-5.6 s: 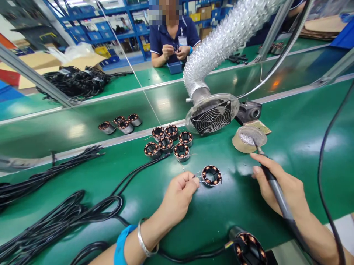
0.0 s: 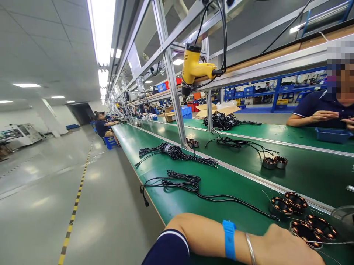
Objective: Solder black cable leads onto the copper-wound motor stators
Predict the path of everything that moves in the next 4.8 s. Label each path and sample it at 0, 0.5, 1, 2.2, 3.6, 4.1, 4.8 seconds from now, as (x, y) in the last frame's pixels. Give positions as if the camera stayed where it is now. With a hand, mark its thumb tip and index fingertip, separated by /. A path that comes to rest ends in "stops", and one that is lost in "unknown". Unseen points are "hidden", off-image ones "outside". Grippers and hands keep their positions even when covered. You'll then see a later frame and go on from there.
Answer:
copper-wound motor stator: (305, 234) (305, 234) hidden outside outside outside outside
looped black cable: (180, 183) (180, 183) (180, 183) (180, 183) (180, 183) (181, 178) (200, 197)
thin solder wire: (324, 242) (304, 224) hidden (323, 249) (307, 200) (265, 201) (351, 232)
left hand: outside outside outside outside outside (270, 227)/(267, 232) outside

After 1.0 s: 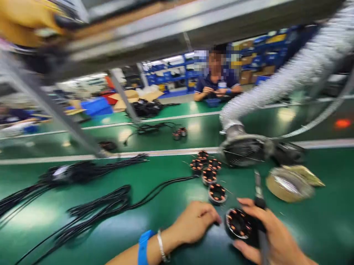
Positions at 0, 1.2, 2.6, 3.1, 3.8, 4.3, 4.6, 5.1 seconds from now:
soldering iron: hidden (256, 238) (255, 233) (261, 229) (270, 222) (260, 222) (258, 226) (247, 234)
copper-wound motor stator: hidden (238, 230) (239, 228) (246, 225) (262, 222) hidden hidden hidden
looped black cable: (102, 208) (102, 208) (102, 208) (105, 205) (134, 211) (140, 207) (138, 210) (132, 213)
thin solder wire: hidden (220, 185) (207, 157) (190, 172) (227, 165) (224, 165) (221, 171) (220, 132)
left hand: (219, 213)/(222, 226) (226, 230)/(231, 237) (237, 240)/(221, 243) (196, 192)/(196, 196) (216, 221)/(206, 229) (223, 210)/(220, 228) (228, 217)/(225, 232) (225, 210)/(219, 224)

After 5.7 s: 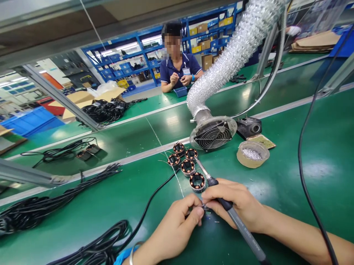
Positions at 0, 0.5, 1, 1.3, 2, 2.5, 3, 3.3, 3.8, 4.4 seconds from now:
soldering iron: (230, 210) (243, 203) (227, 212) (229, 202) (268, 199) (269, 198) (267, 197) (266, 199) (263, 227) (265, 227)
looped black cable: (105, 244) (108, 240) (112, 239) (112, 236) (120, 229) (120, 228) (121, 228) (122, 227) (123, 227) (125, 225)
thin solder wire: (165, 153) (171, 143) (171, 150) (171, 147) (170, 146) (167, 142) stops
left hand: (204, 207)/(201, 218) (203, 196)/(199, 206) (201, 194)/(195, 202) (204, 195)/(198, 203) (202, 192)/(198, 201) stops
right hand: (210, 201)/(206, 202) (219, 196)/(213, 193) (210, 195)/(200, 196) (207, 193)/(202, 197) (235, 194)/(229, 191) (234, 192)/(229, 190) (234, 192)/(229, 191) (232, 194)/(226, 192) (234, 213)/(223, 208) (237, 214)/(226, 209)

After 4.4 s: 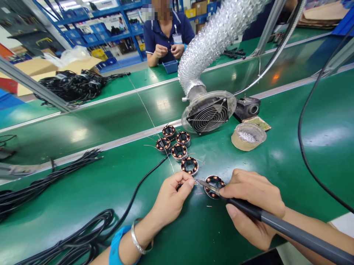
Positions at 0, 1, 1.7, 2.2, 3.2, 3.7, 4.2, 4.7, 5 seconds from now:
soldering iron: (265, 217) (266, 219) (222, 200) (253, 198) (265, 205) (263, 208) (265, 206) (265, 207) (262, 202)
left hand: (193, 179)/(192, 188) (194, 179)/(192, 188) (197, 186)/(194, 195) (195, 182)/(191, 193) stops
right hand: (233, 202)/(223, 199) (235, 205)/(224, 202) (201, 185)/(191, 190) (220, 180)/(205, 171) (236, 197)/(222, 192) (236, 197)/(219, 193) (238, 197)/(223, 192) (238, 195)/(223, 187) (234, 187)/(226, 171)

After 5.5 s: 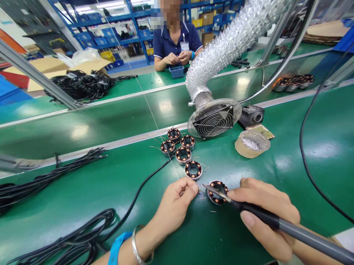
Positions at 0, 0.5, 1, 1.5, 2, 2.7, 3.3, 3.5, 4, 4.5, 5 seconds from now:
soldering iron: (271, 219) (248, 207) (235, 210) (233, 205) (236, 210) (285, 207) (284, 227) (284, 239) (293, 235) (264, 219) (239, 223)
thin solder wire: (157, 128) (159, 125) (155, 124) (149, 124) (152, 125) (153, 125) (153, 126) (153, 126) (153, 127) (152, 125) (177, 140)
left hand: (198, 184)/(195, 196) (202, 195)/(202, 205) (202, 196)/(202, 203) (205, 192)/(197, 202) (204, 189)/(197, 200) (205, 190)/(198, 202) (204, 190)/(198, 202) (205, 191)/(198, 203) (206, 190)/(198, 203) (204, 188)/(198, 203) (204, 196)/(200, 209)
right hand: (246, 210)/(229, 199) (225, 191)/(215, 190) (218, 196)/(206, 201) (213, 194)/(204, 194) (216, 192)/(205, 191) (246, 196)/(240, 193) (248, 216)/(238, 211) (249, 226)/(239, 219) (259, 222)/(246, 211) (234, 198)/(229, 190) (222, 204)/(210, 207)

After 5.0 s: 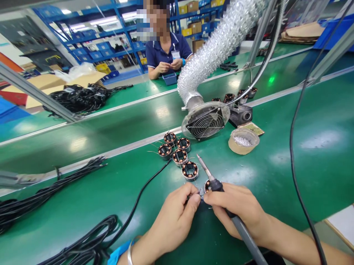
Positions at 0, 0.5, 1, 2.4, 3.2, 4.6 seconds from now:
soldering iron: (231, 213) (235, 213) (235, 207) (275, 242) (284, 236) (278, 245)
looped black cable: (94, 239) (95, 239) (98, 237) (99, 237) (101, 236) (102, 234)
thin solder wire: (171, 144) (148, 127) (152, 126) (153, 126) (153, 129) (153, 129)
right hand: (216, 199)/(204, 202) (215, 200)/(209, 197) (214, 193)/(209, 188) (249, 225)/(234, 219) (257, 223)/(242, 214) (257, 232)/(240, 225)

